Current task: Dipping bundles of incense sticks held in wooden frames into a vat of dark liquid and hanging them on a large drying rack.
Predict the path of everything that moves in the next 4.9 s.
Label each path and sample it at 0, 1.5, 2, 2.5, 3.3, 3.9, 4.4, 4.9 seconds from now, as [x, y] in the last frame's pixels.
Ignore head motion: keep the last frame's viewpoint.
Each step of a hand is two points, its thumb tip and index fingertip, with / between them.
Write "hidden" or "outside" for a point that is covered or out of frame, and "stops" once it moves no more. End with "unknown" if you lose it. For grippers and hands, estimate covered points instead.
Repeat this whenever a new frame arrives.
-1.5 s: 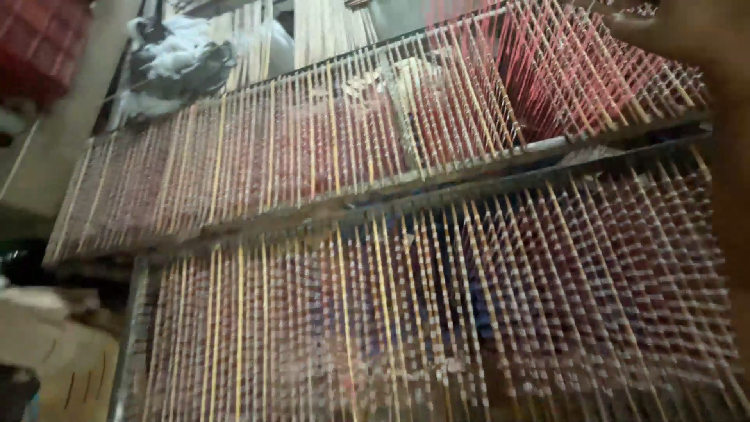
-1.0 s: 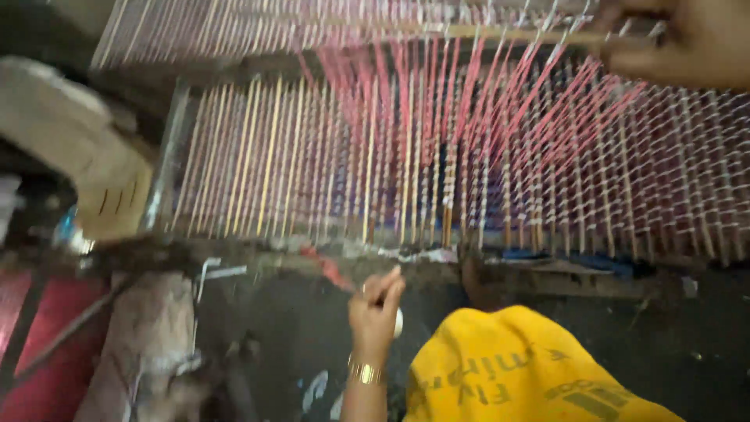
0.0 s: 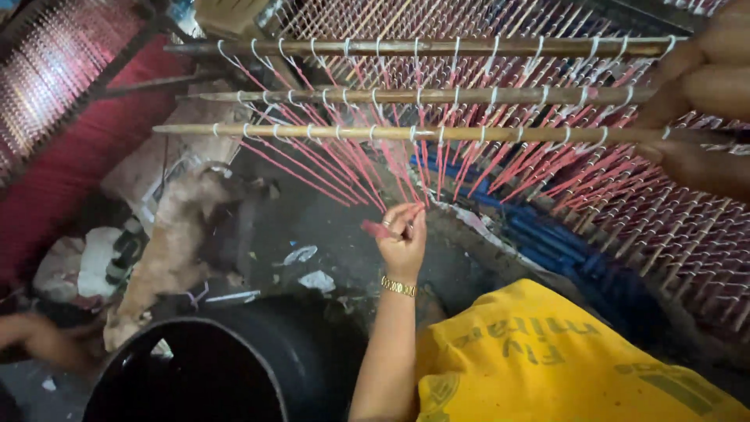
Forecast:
three wooden rods with hanging red strands: [439, 111] hidden hidden hidden [415, 222] [389, 217] [364, 211] [331, 189]
thin wooden stick with pink-coated tip: [384, 232] [361, 228] [355, 240] [329, 328] [359, 163] [381, 198] [340, 319] [380, 251]
left hand: [420, 214]/[422, 207] [401, 237]/[403, 239] [385, 249]/[391, 252] [371, 285]/[374, 270] [368, 275]/[352, 233] [368, 295]/[347, 250] [417, 299]/[412, 284] [420, 239]/[418, 227]

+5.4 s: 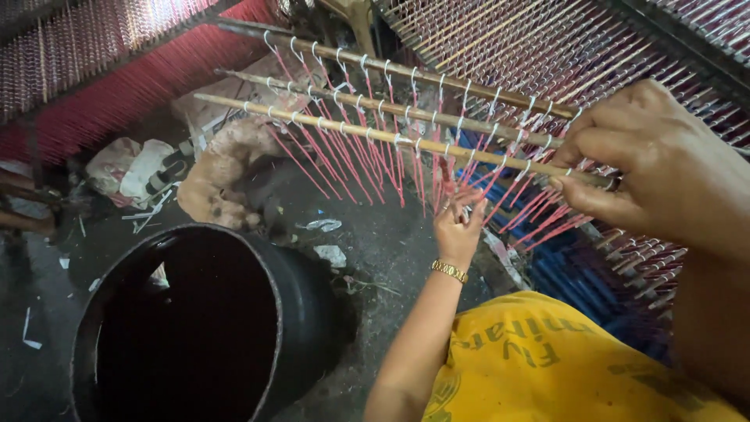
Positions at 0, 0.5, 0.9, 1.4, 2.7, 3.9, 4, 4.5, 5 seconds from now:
three wooden rods with hanging red strands: [422, 127] [424, 126] [429, 128] [428, 124] [445, 248] [289, 362] [262, 374] [108, 381] [144, 343]
thin wooden stick with pink-coated tip: [449, 190] [468, 209] [481, 207] [464, 213] [615, 184] outside outside outside outside
left hand: [482, 202]/[481, 199] [489, 222]/[490, 219] [482, 228]/[486, 232] [480, 236]/[482, 241] [525, 273]/[539, 220] outside outside outside outside
right hand: [559, 187]/[566, 169] [567, 190]/[564, 169] [569, 194]/[566, 177] [571, 187]/[567, 171] [548, 278]/[536, 261] [382, 337]/[376, 317] [355, 339]/[344, 323] [197, 322]/[189, 308] [200, 307]/[195, 303]

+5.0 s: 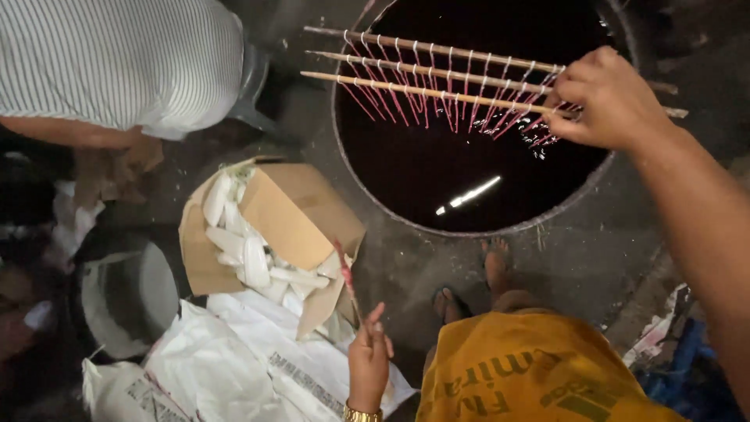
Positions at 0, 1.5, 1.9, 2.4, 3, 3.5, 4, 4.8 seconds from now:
three wooden rods with hanging red strands: [469, 80] [466, 69] [473, 32] outside [462, 66] [440, 80] [438, 85] [454, 124]
thin wooden stick with pink-coated tip: [350, 287] [396, 234] [401, 156] [416, 136] [504, 190] [506, 163] [492, 238] [498, 169]
left hand: [377, 322]/[382, 304] [402, 291]/[413, 287] [397, 231]/[392, 210] [405, 199]/[405, 187] [463, 266]/[462, 238] [485, 240]/[470, 202] [439, 297]/[446, 296] [444, 274]/[438, 237]
right hand: [550, 118]/[553, 109] [558, 91]/[561, 74] [604, 52]/[602, 31] [673, 26]/outside [607, 99]/[621, 71] [601, 122]/[618, 97] [587, 130]/[592, 107] [552, 162]/[565, 146]

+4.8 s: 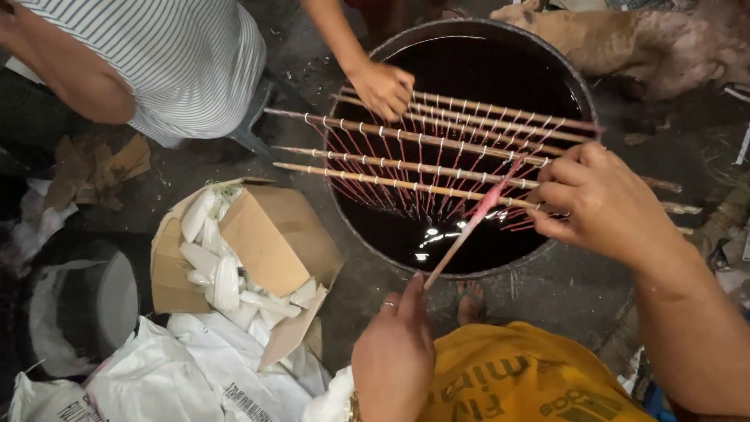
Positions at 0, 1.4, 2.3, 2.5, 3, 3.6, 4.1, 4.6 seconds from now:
three wooden rods with hanging red strands: [439, 171] [433, 173] [443, 176] [449, 163] [453, 144] [455, 158] [466, 135] [506, 181]
thin wooden stick with pink-coated tip: [477, 218] [322, 250] [312, 280] [350, 256] [391, 209] [386, 236] [403, 227] [388, 298]
left hand: [419, 315]/[416, 277] [327, 346]/[325, 316] [320, 372]/[317, 342] [337, 350]/[340, 320] [369, 286]/[364, 266] [369, 314]/[368, 295] [380, 291]/[381, 276] [346, 359]/[353, 347]
right hand: [527, 216]/[539, 203] [500, 207]/[503, 202] [497, 206]/[498, 195] [520, 189]/[527, 179] [559, 175]/[560, 160] [546, 194]/[549, 176] [610, 189]/[614, 170] [700, 304]/[706, 285]

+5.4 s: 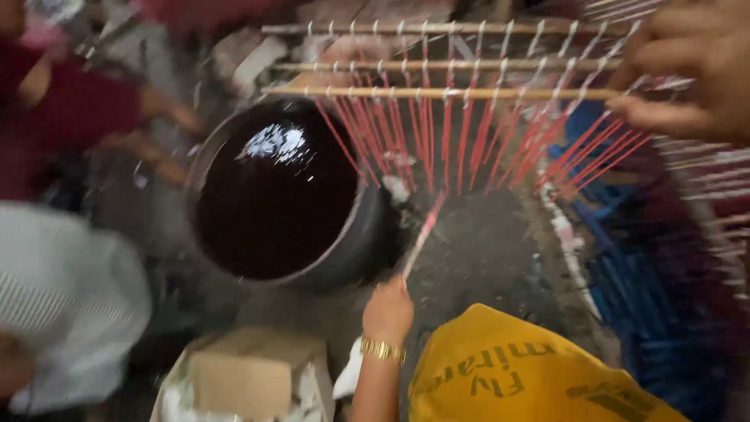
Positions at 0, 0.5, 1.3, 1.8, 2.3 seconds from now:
three wooden rods with hanging red strands: [463, 82] [708, 5] outside outside outside
thin wooden stick with pink-coated tip: [424, 233] [664, 151] [698, 132] [740, 80] [744, 94]
left hand: [402, 287]/[403, 288] [604, 220]/[602, 192] [616, 165]/[623, 154] [659, 97]/[662, 95] [653, 96]/[661, 101]
right hand: [611, 111]/[608, 95] outside outside outside outside

